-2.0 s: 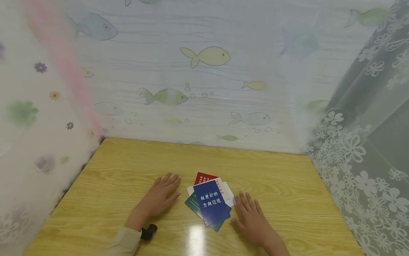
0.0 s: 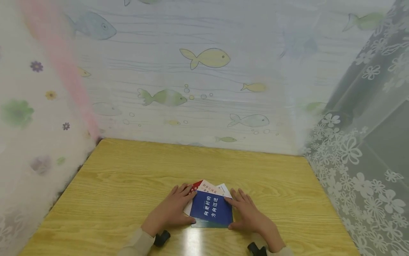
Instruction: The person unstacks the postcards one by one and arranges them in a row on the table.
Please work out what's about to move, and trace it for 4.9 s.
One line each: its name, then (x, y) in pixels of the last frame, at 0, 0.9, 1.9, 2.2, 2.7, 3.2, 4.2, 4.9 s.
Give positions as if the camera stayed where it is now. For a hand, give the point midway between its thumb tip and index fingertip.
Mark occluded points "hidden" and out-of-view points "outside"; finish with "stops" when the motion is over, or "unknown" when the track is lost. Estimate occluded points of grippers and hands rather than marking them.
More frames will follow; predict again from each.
blue postcard: (212, 208) (212, 207) (210, 206) (210, 204) (209, 202) (206, 200) (198, 193) (193, 183)
left hand: (196, 205) (196, 204) (193, 205) (191, 202) (190, 200) (187, 199) (179, 192) (175, 182)
right hand: (226, 211) (228, 209) (227, 206) (226, 205) (225, 203) (223, 201) (215, 194) (210, 183)

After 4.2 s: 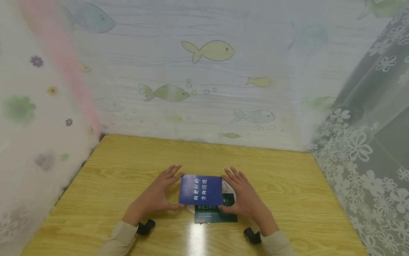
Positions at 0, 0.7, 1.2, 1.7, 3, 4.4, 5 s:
blue postcard: (201, 190) (196, 179) (192, 172) (188, 166) (181, 155) stops
left hand: (182, 189) (178, 178) (174, 172) (171, 165) (165, 155) (167, 158) (180, 177)
right hand: (218, 191) (213, 180) (208, 173) (203, 166) (194, 155) (202, 158) (214, 171)

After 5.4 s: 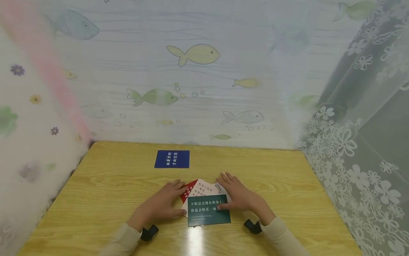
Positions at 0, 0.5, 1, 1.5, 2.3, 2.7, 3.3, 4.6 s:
dark green postcard: (209, 210) (209, 210) (208, 210) (208, 211) (207, 212) (207, 210) (206, 205) (203, 203)
left hand: (185, 200) (190, 205) (189, 210) (189, 211) (189, 212) (188, 209) (186, 204) (183, 204)
right hand: (215, 193) (220, 207) unknown

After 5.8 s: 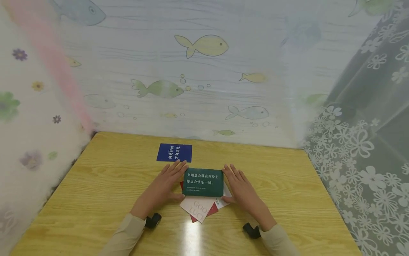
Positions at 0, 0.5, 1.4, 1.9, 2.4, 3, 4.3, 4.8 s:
dark green postcard: (203, 182) (204, 178) (205, 172) (207, 167) (208, 160) (208, 155) stops
left hand: (185, 181) (185, 177) (188, 172) (190, 166) (193, 158) (194, 153) (190, 154) (190, 154)
right hand: (220, 184) (220, 180) (221, 173) unknown

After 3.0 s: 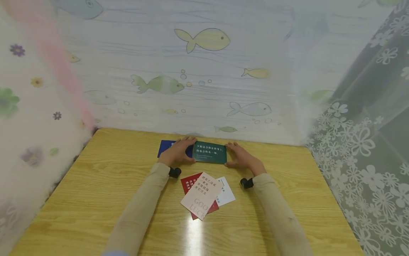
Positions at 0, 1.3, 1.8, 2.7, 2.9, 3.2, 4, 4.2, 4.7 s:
pale pink postcard: (202, 196) (202, 196) (202, 196) (202, 196) (202, 196) (202, 196) (202, 200) (200, 202) (197, 203)
left hand: (195, 150) (191, 151) (191, 151) (190, 156) (192, 165) (192, 178) (191, 208) (190, 205) (182, 198)

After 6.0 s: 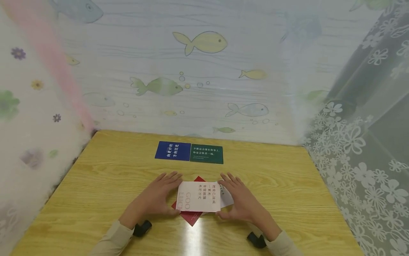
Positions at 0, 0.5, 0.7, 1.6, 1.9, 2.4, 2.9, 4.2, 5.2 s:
pale pink postcard: (199, 196) (203, 193) (206, 193) (220, 188) (224, 187) (228, 184) (230, 181) (237, 170) (240, 161)
left hand: (181, 195) (185, 192) (187, 191) (200, 186) (204, 185) unknown
right hand: (215, 197) (221, 195) (224, 194) (237, 190) (240, 189) (245, 187) (247, 184) (252, 173) (252, 162)

